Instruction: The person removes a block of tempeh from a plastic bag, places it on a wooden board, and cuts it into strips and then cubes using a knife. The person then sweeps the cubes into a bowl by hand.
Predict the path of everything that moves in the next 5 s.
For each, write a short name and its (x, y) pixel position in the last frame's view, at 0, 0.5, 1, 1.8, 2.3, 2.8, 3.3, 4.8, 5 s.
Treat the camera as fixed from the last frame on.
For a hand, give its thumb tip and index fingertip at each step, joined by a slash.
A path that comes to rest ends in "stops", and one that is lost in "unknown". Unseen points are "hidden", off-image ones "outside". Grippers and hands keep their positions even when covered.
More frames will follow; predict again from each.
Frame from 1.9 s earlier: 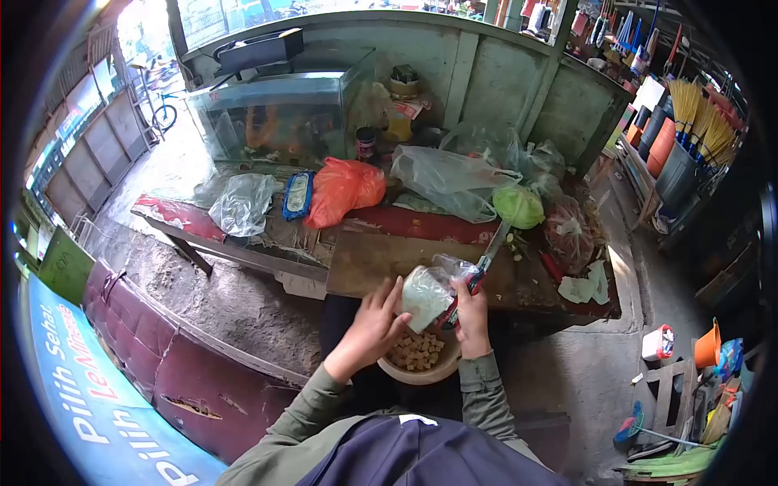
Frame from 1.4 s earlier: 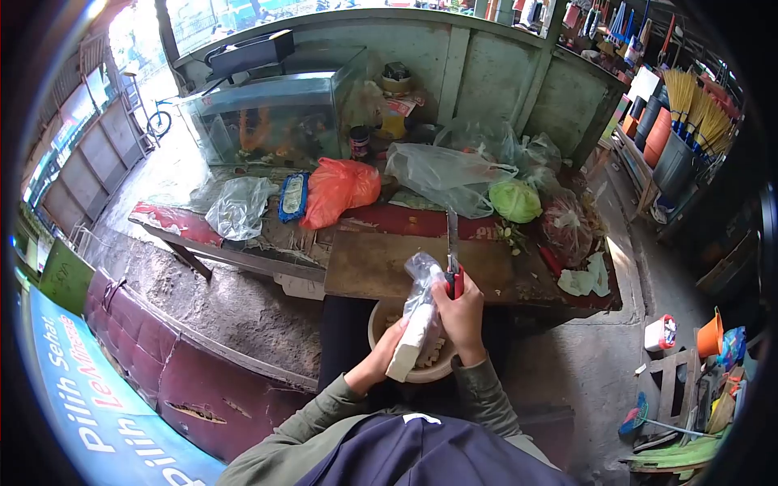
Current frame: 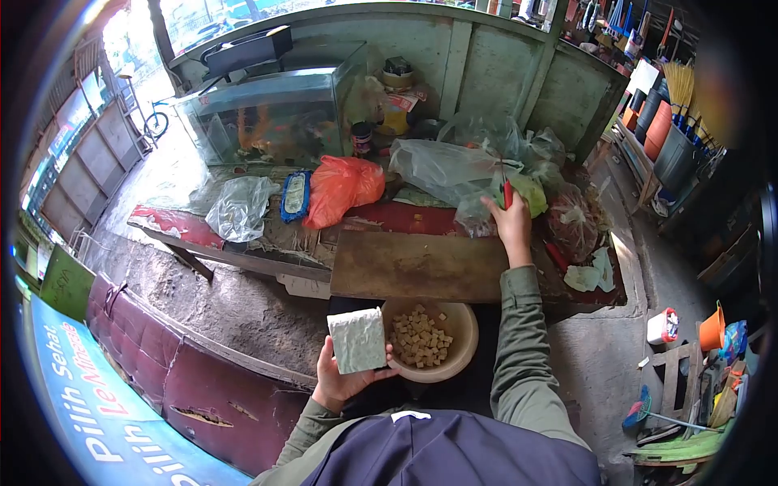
tempeh block: (357, 340) (389, 267) (405, 268) (417, 278) (414, 278) (427, 274) stops
red-handled knife: (504, 186) (518, 276) (484, 306) (469, 314) (467, 318) (454, 292) (451, 284) stops
left hand: (320, 333)/(375, 324) (379, 263)/(400, 263) (408, 277)/(385, 247) (398, 267)/(413, 251) (397, 304)/(422, 258) (435, 300)/(423, 249) (435, 291)/(423, 246) (438, 292)/(432, 252) (438, 290)/(431, 250)
right hand: (482, 198)/(505, 191) (503, 292)/(503, 284) (471, 325)/(470, 316) (465, 337)/(468, 319) (461, 342)/(467, 319) (453, 323)/(462, 286) (453, 319)/(455, 284) (463, 300)/(455, 282) (462, 306)/(461, 286)

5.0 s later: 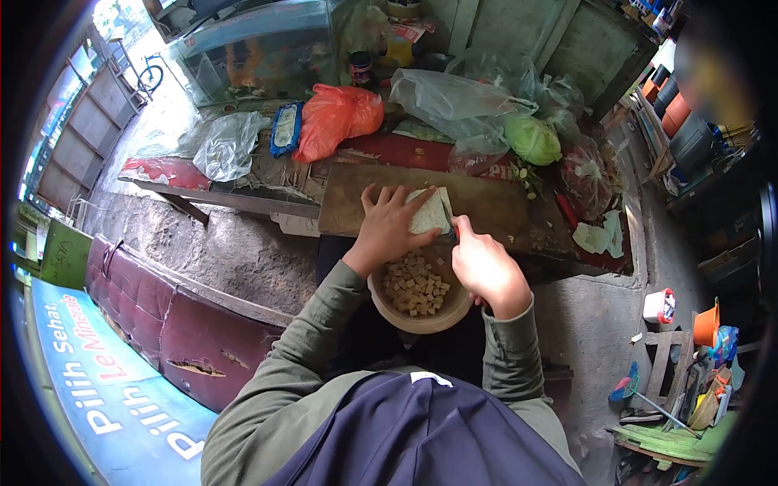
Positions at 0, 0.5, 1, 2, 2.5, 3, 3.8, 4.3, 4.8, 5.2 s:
red-handled knife: (453, 227) (455, 241) (449, 251) (452, 236) (442, 227) (440, 222) (445, 230) (446, 239) (443, 248) (455, 239)
left hand: (436, 233)/(432, 187) (434, 233)/(431, 186) (433, 235)/(431, 187) (416, 248)/(404, 182) (413, 247)/(404, 183) (429, 237)/(414, 187) stops
right hand: (462, 253)/(462, 230) (464, 274)/(465, 236) (449, 279)/(455, 245) (450, 264)/(461, 224) (441, 266)/(450, 224) (441, 254)/(449, 221) (455, 259)/(459, 233) (452, 271)/(458, 239) (442, 284)/(449, 249) (454, 266)/(460, 234)

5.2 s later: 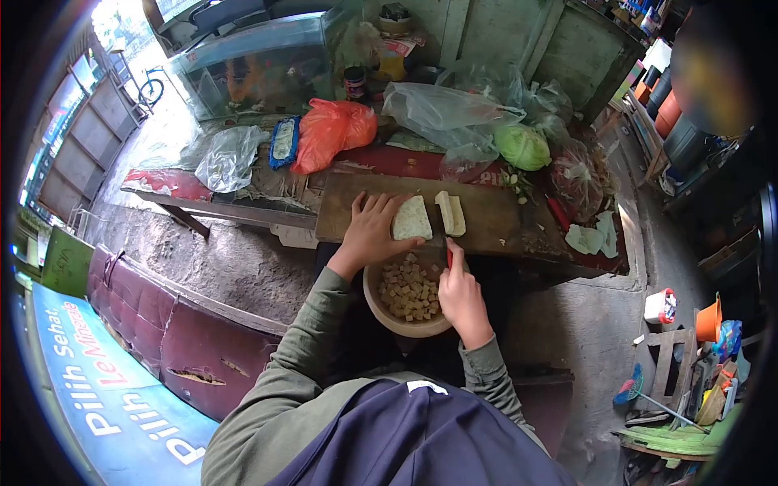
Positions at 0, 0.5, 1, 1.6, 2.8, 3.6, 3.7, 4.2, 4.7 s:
red-handled knife: (446, 243) (427, 230) (425, 229) (426, 232) (429, 243) (443, 245) (448, 240) (420, 232) (420, 230)
right hand: (447, 269)/(452, 239) (430, 268)/(434, 228) (429, 267)/(433, 229) (428, 252)/(434, 227) (430, 277)/(435, 245) (442, 268)/(449, 239) (445, 267)/(453, 236) (418, 270)/(426, 230) (422, 256)/(425, 226)

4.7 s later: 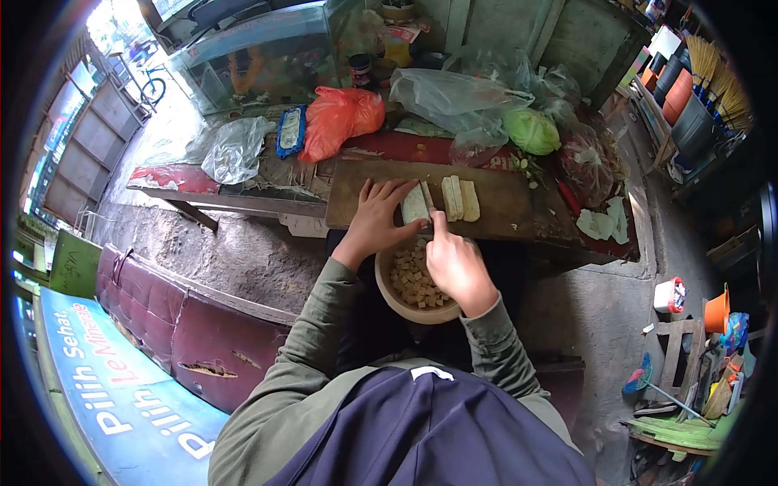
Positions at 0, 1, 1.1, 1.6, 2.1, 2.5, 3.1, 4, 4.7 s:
red-handled knife: (432, 215) (433, 228) (433, 229) (433, 234) (435, 233) (448, 229) (434, 216) (436, 219) (437, 227)
right hand: (434, 241)/(437, 211) (439, 258)/(442, 225) (436, 258)/(439, 227) (435, 269)/(438, 235) (435, 259)/(440, 226) (446, 258)/(451, 223) (439, 254)/(440, 213) (440, 245)/(444, 216) (443, 263)/(444, 226)

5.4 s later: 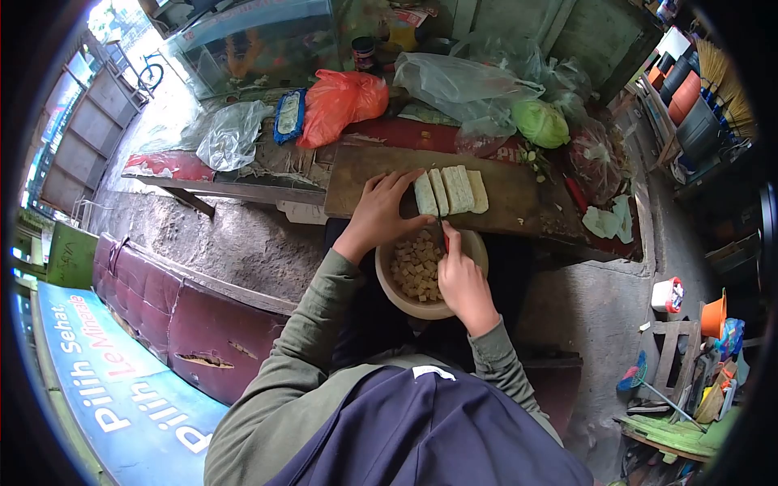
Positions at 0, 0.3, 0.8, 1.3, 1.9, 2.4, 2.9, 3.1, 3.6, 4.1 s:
red-handled knife: (444, 231) (449, 222) (432, 210) (431, 207) (432, 206) (434, 213) (435, 223) (435, 225) (442, 244) (461, 248)
right hand: (445, 260)/(449, 222) (450, 246)/(455, 213) (434, 248)/(440, 207) (437, 240)/(438, 205) (439, 238)/(440, 209) (446, 249)/(444, 213) (439, 257)/(441, 221) (438, 259)/(441, 223) (449, 282)/(454, 244) (464, 284)/(471, 247)

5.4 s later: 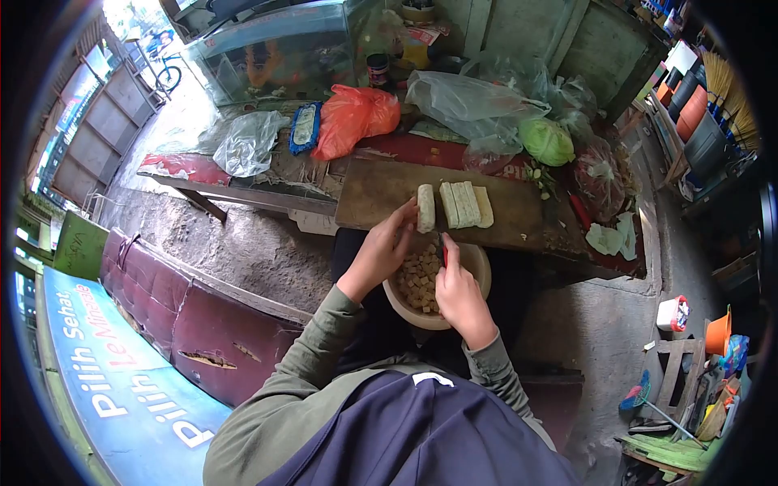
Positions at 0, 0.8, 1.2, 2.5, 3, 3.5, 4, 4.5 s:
red-handled knife: (441, 243) (436, 217) (427, 213) (428, 213) (427, 211) (431, 220) (432, 226) (433, 232)
left hand: (411, 228)/(415, 201) (421, 228)/(411, 180) stops
right hand: (442, 271)/(448, 234) (436, 253)/(441, 210) (434, 251)/(434, 212) (436, 232)/(437, 207) (440, 235)/(436, 220) (442, 244)/(441, 218) (443, 246)/(441, 219) (440, 263)/(443, 228)

